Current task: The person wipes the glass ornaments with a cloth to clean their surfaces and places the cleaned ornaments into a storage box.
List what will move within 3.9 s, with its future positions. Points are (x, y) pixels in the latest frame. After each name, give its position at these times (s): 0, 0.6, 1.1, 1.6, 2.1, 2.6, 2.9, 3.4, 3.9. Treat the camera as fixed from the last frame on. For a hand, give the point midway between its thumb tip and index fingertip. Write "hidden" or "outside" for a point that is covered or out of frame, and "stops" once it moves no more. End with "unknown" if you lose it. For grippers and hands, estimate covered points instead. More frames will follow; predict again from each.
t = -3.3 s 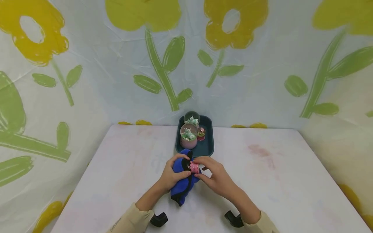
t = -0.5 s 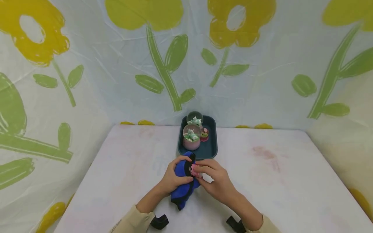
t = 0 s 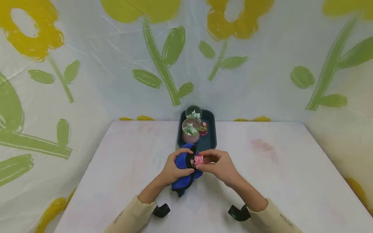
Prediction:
small snow globe with pink base: (196, 161) (194, 162) (192, 163) (195, 166) (194, 165) (191, 162) (192, 162) (195, 159) (204, 153)
left hand: (199, 160) (198, 159) (198, 160) (200, 167) (199, 162) (197, 161) (196, 163) (194, 156) (192, 154)
right hand: (204, 160) (202, 164) (200, 166) (203, 166) (202, 167) (197, 167) (200, 163) (203, 159) (211, 151)

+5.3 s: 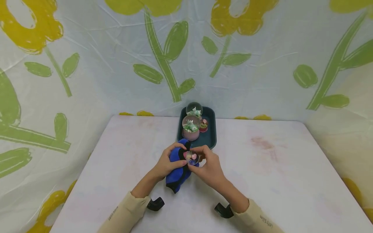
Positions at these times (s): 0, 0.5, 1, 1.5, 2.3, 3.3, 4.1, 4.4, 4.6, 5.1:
blue cloth with black trim: (179, 166) (182, 170) (180, 173) (181, 170) (184, 169) (186, 169) (186, 168) (185, 173) (185, 173) (190, 171)
small snow globe with pink base: (192, 157) (195, 158) (193, 161) (194, 160) (197, 158) (197, 158) (198, 158) (195, 158) (196, 158) (202, 158)
left hand: (192, 155) (194, 157) (194, 162) (197, 160) (197, 158) (198, 159) (200, 159) (197, 160) (198, 159) (204, 160)
right hand: (197, 158) (197, 160) (195, 162) (199, 161) (200, 159) (200, 159) (202, 158) (200, 160) (202, 158) (207, 159)

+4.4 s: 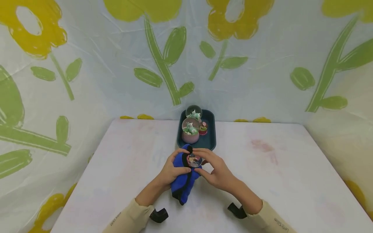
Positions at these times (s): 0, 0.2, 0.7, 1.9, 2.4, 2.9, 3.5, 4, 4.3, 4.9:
blue cloth with black trim: (184, 175) (184, 175) (190, 173) (180, 174) (178, 176) stops
small snow globe with pink base: (194, 160) (195, 160) (201, 159) (202, 156) (208, 137) (206, 134) (202, 138) (204, 141) stops
left hand: (196, 161) (197, 161) (203, 162) (191, 160) (190, 163) (191, 164) (191, 168) (192, 167) (191, 166) (189, 164)
right hand: (199, 162) (201, 160) (206, 160) (209, 154) (214, 136) (211, 133) (208, 136) (209, 139) stops

